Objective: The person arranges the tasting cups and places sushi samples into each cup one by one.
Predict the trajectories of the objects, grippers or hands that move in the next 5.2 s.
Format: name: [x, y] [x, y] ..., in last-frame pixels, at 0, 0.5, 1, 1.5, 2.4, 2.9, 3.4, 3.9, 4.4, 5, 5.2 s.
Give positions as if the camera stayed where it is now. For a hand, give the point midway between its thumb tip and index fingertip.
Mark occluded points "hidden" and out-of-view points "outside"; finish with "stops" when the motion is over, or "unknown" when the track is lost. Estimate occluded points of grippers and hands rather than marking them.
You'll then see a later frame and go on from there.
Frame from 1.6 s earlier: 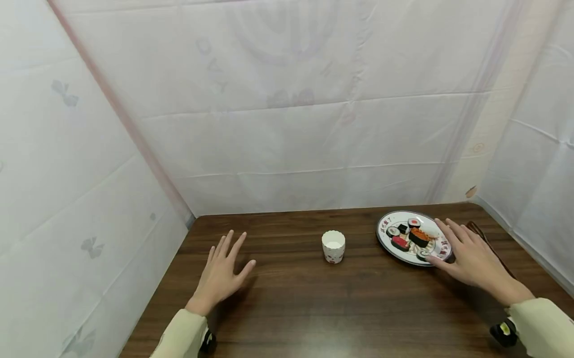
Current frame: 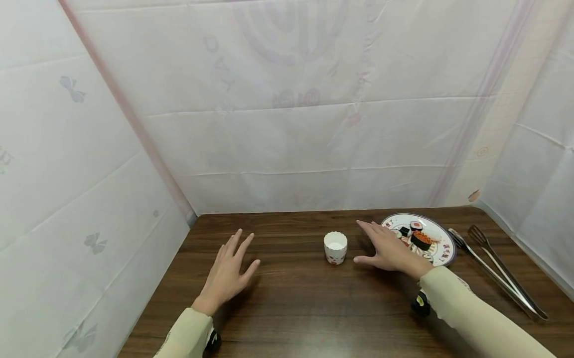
white paper tasting cup: hidden hidden hidden hidden hidden [337, 242] [338, 242] [338, 242] [338, 241] [337, 235] [336, 228]
left hand: [247, 249] [247, 249] [252, 249] [262, 245] [314, 245] [325, 249] [324, 250] [324, 250] [323, 248] [326, 241] [324, 237]
right hand: [349, 241] [336, 245] [329, 246] stops

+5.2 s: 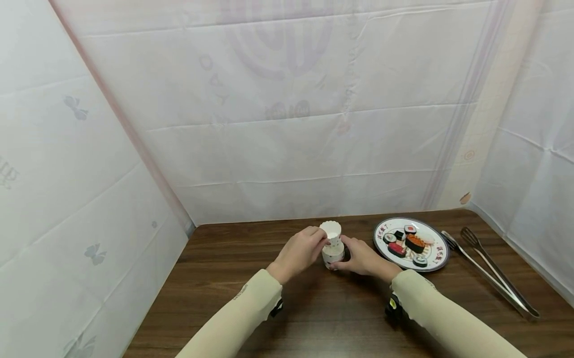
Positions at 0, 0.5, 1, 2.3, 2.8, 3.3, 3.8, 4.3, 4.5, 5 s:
stack of white paper cups: [334, 256] [335, 252] [338, 253] [351, 253] stops
white paper tasting cup: [331, 233] [307, 232] [282, 237] [242, 254] [241, 255] stops
left hand: [319, 242] [298, 241] [274, 246] [234, 263] [231, 265] [230, 265] [230, 265] [238, 254] [246, 247] [269, 245]
right hand: [326, 254] [326, 254] [332, 254] [343, 257] stops

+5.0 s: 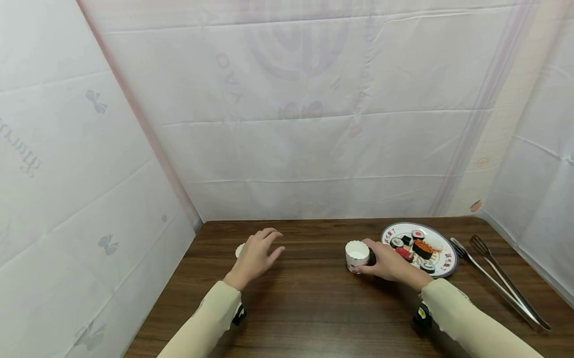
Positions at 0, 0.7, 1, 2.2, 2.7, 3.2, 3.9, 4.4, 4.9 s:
white paper tasting cup: hidden hidden hidden [358, 251] [359, 251] [359, 251] [359, 250] [358, 247] [348, 240]
left hand: [276, 243] [313, 248] [326, 249] [348, 260] [346, 260] [346, 261] [346, 259] [344, 253] [335, 247]

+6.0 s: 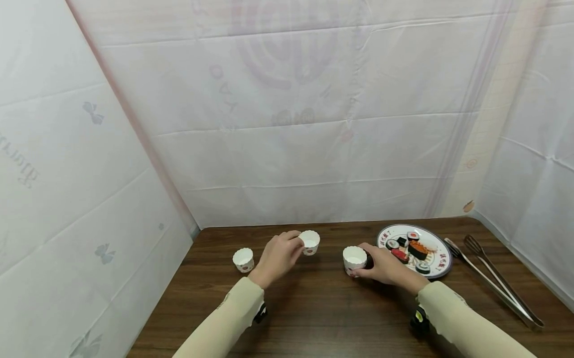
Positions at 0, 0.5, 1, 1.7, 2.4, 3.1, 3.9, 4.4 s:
stack of white paper cups: [354, 261] [356, 261] [359, 264] [367, 270] [370, 272] stops
white paper tasting cup: [309, 243] [296, 245] [289, 251] [286, 254] stops
left hand: [297, 249] [284, 253] [278, 257] [274, 261] [279, 255] [301, 249] [334, 255] [354, 265]
right hand: [347, 263] [348, 264] [352, 267] [359, 272] stops

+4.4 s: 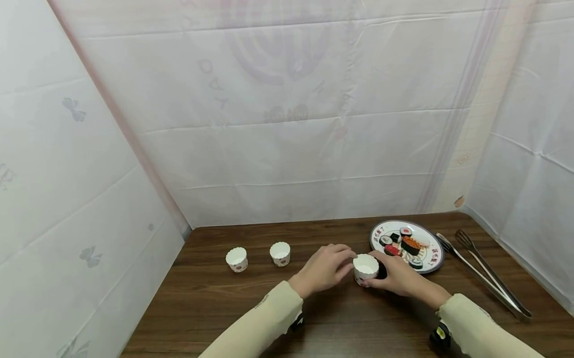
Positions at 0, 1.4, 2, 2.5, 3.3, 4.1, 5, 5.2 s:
stack of white paper cups: [366, 270] [367, 271] [367, 272] [367, 275] [369, 273] [377, 277] stops
white paper tasting cup: hidden [367, 265] [368, 265] [365, 255] [345, 245] [331, 248] stops
left hand: [349, 262] [353, 274] [354, 274] [351, 259] [334, 251] [321, 254] stops
right hand: [357, 271] [358, 271] [358, 270] [359, 271] [361, 273] [368, 277] stops

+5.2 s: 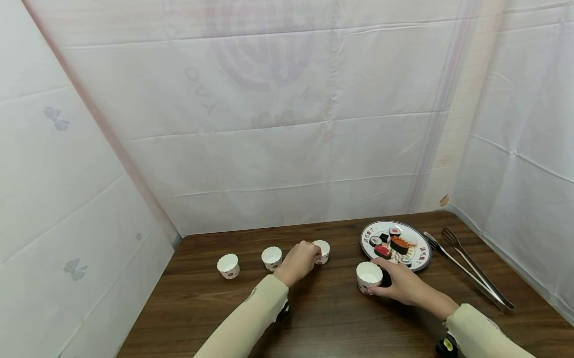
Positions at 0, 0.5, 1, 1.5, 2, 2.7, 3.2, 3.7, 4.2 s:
left hand: [310, 259] [309, 259] [311, 258] [326, 253] [331, 255] [344, 262] [354, 272] [361, 280] [359, 284]

